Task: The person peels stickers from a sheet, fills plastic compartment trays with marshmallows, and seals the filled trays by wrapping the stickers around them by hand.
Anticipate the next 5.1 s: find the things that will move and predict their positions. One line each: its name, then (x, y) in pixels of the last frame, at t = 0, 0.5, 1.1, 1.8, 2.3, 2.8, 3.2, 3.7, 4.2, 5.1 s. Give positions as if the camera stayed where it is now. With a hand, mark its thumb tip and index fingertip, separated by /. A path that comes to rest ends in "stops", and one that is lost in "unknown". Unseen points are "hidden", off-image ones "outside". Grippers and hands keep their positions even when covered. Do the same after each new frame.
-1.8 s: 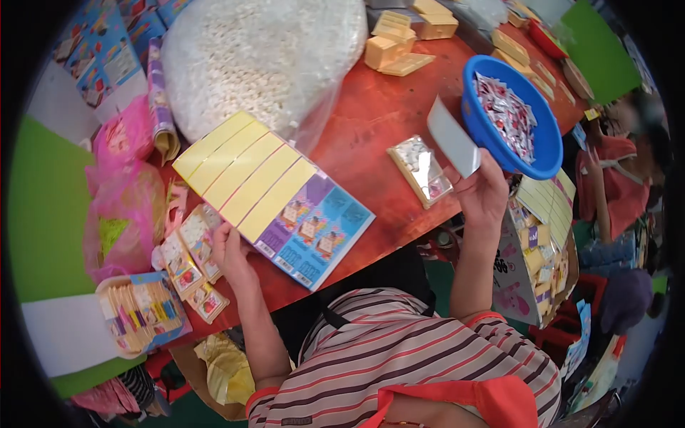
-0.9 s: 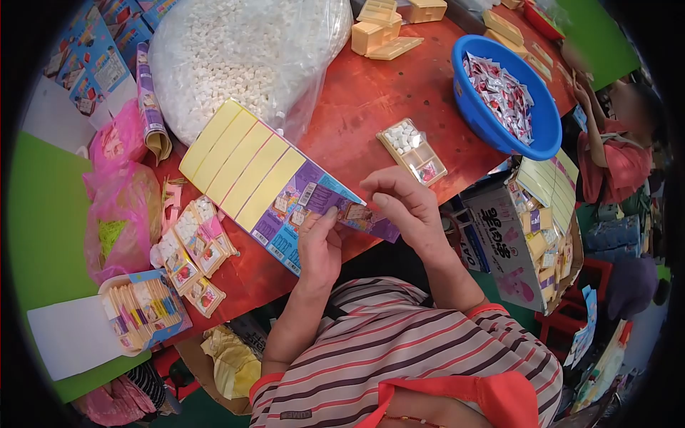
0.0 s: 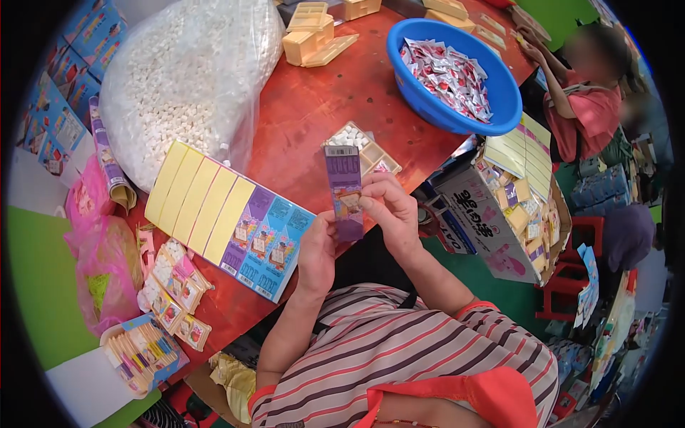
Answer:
purple sticker strip: (345, 194) (389, 201) (416, 194) (412, 148) (364, 140) (378, 152) (368, 166) (363, 171) (366, 180) (362, 185)
marshmallow-filled compartment tray: (364, 151) (364, 151) (362, 156) (362, 179) (360, 191) (363, 186) (363, 183) (367, 183) (370, 180) (369, 178)
left hand: (320, 217)/(345, 210) (366, 231)/(365, 229) (375, 190)/(367, 154) (382, 214)/(382, 192) (376, 229)/(382, 206) (372, 226)/(378, 204) (375, 222)/(376, 200) stops
right hand: (361, 204)/(360, 200) (417, 206)/(419, 174) (444, 200)/(446, 198) (433, 161)/(417, 160) (382, 143)/(371, 145) (395, 153)/(391, 159) (380, 165)/(378, 168) (378, 170)/(376, 171) (381, 177)/(382, 176) (381, 178)/(384, 178)

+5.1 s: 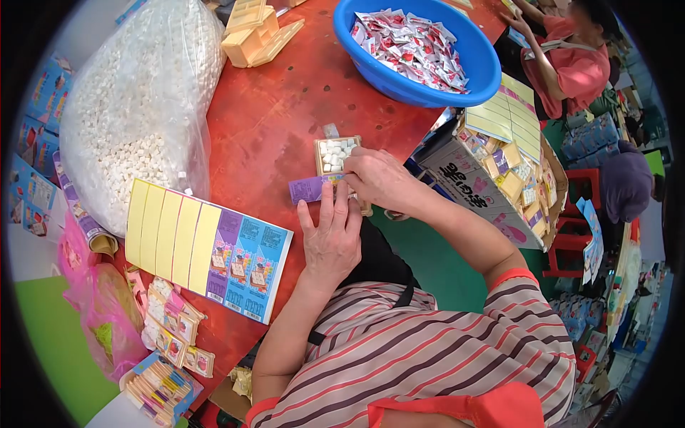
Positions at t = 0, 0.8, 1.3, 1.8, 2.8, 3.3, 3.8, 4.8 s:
purple sticker strip: (330, 187) (334, 187) (344, 185) (366, 190) (403, 193) (388, 203) (371, 223) (342, 275)
marshmallow-filled compartment tray: (341, 173) (344, 176) (350, 178) (367, 182) (394, 182) (360, 194) (323, 222) (322, 290)
left hand: (350, 224)/(351, 199) (351, 223)/(350, 203) (354, 226)/(355, 206) (370, 231)/(372, 211) (382, 221)/(370, 185) (357, 222)/(352, 195) (320, 239)/(310, 214) (325, 276)/(330, 280)
right hand: (350, 176)/(354, 174) (371, 180)/(364, 158) (382, 162)/(384, 157) (386, 200)/(370, 199) (396, 200)/(390, 182) (377, 215)/(368, 195) (381, 221)/(375, 214) (345, 273)/(339, 250)

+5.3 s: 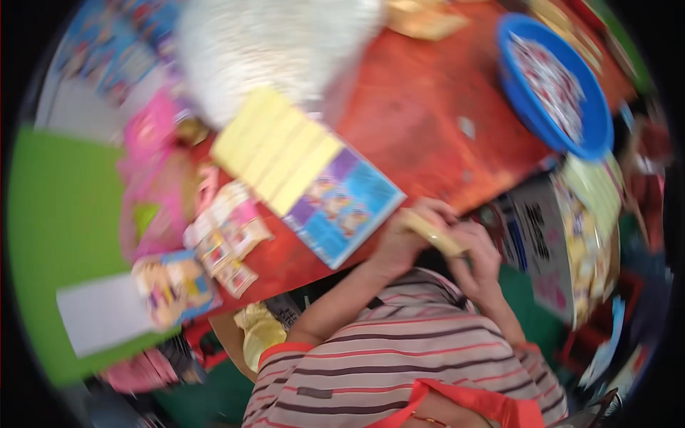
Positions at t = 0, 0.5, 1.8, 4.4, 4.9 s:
purple sticker strip: (398, 233) (363, 214) (226, 229) stops
yellow sheet of purple and blue stickers: (305, 177) (305, 177) (319, 172) (313, 169) (313, 169)
marshmallow-filled compartment tray: (433, 233) (360, 200) (231, 232) stops
left hand: (434, 239)/(439, 226) (313, 261)/(287, 229) (316, 241)/(306, 216) unknown
right hand: (449, 254)/(451, 227) (367, 209)/(354, 189) (355, 157)/(347, 140) unknown

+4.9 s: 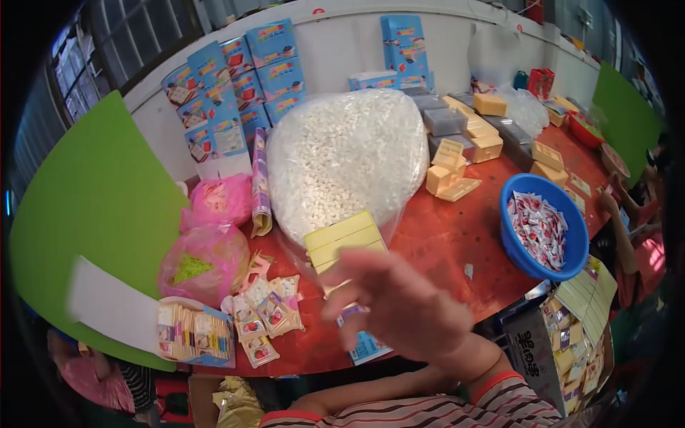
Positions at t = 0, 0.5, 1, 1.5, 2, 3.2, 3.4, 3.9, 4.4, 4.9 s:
yellow sheet of purple and blue stickers: (349, 267) (349, 267) (349, 267) (349, 267) (349, 267) (363, 291) (347, 280) (362, 290) stops
empty beige compartment tray: (458, 189) (458, 189) (458, 189) (458, 189) (458, 189) (458, 189) (458, 189) (462, 193) (428, 275) (415, 295)
empty beige compartment tray: hidden hidden hidden hidden hidden hidden hidden (461, 194) (428, 277) (418, 296)
right hand: (445, 302)/(336, 254) (606, 330)/(589, 214) (600, 335)/(591, 267) (597, 350)/(589, 288) (521, 320)/(500, 233) (408, 258)/(410, 248) (441, 213)/(453, 208) (459, 199)/(464, 195) (444, 278)/(436, 271) (425, 311)/(422, 299)

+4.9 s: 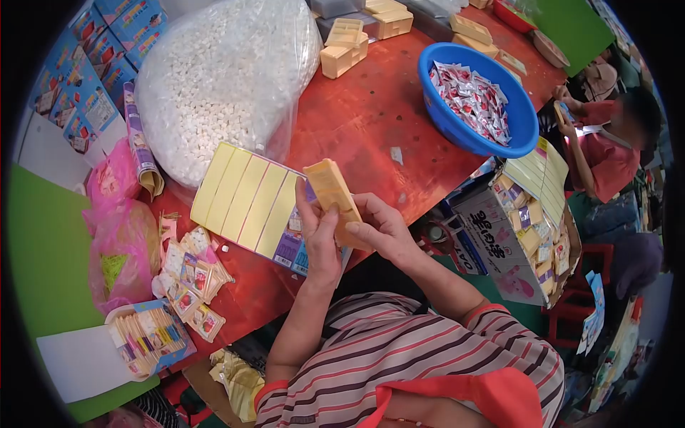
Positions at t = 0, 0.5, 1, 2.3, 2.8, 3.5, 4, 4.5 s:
empty beige compartment tray: (334, 203) (349, 216) (353, 221) (353, 223) (341, 196) (353, 139) (358, 140) (353, 136)
empty beige compartment tray: (338, 204) (354, 216) (358, 220) (358, 222) (394, 177) (422, 162) (430, 158) (432, 154)
left hand: (331, 205)/(305, 181) (342, 209)/(336, 186) (348, 219)/(347, 215) (351, 219)/(350, 223) (325, 190)/(332, 194) (345, 161)/(344, 144) (415, 185)/(423, 166) (357, 166)/(357, 145)
right hand: (352, 222)/(344, 206) (362, 217)/(359, 221) (365, 221)/(361, 224) (365, 222)/(361, 223) (399, 182)/(397, 182) (578, 392)/(562, 358) (585, 374)/(566, 352) (403, 147)/(410, 142)

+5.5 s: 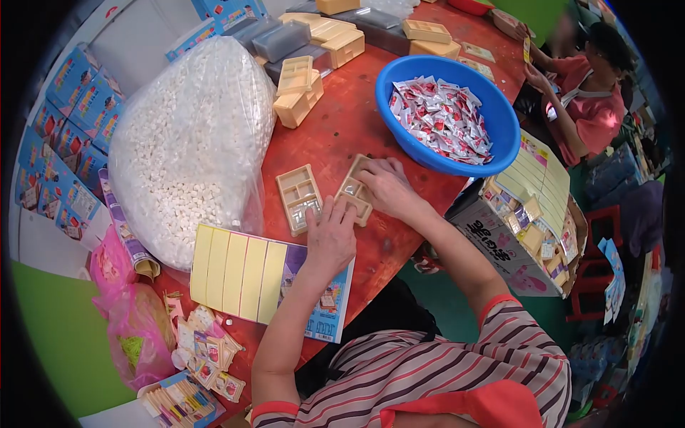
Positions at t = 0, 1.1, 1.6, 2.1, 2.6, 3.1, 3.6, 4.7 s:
yellow sheet of purple and blue stickers: (270, 281) (270, 281) (270, 281) (270, 281) (266, 283) (271, 275) (268, 271) (253, 275)
empty beige compartment tray: (300, 199) (302, 196) (289, 204) (291, 204) (265, 234) stops
empty beige compartment tray: (358, 189) (354, 182) (354, 182) (348, 185) (337, 200) stops
left hand: (348, 230)/(351, 206) (320, 251)/(311, 229) (315, 227)/(302, 205) (312, 225)/(309, 206) (264, 349)/(245, 332) (248, 343)/(236, 326) (264, 333)/(260, 318) (268, 333)/(267, 325)
right hand: (368, 187)/(360, 174) (307, 192)/(306, 186) (311, 194)/(319, 193) (344, 178)/(336, 165) (293, 269)/(277, 243) (284, 245)/(282, 241) (276, 230)/(271, 229) (270, 330)/(264, 326)

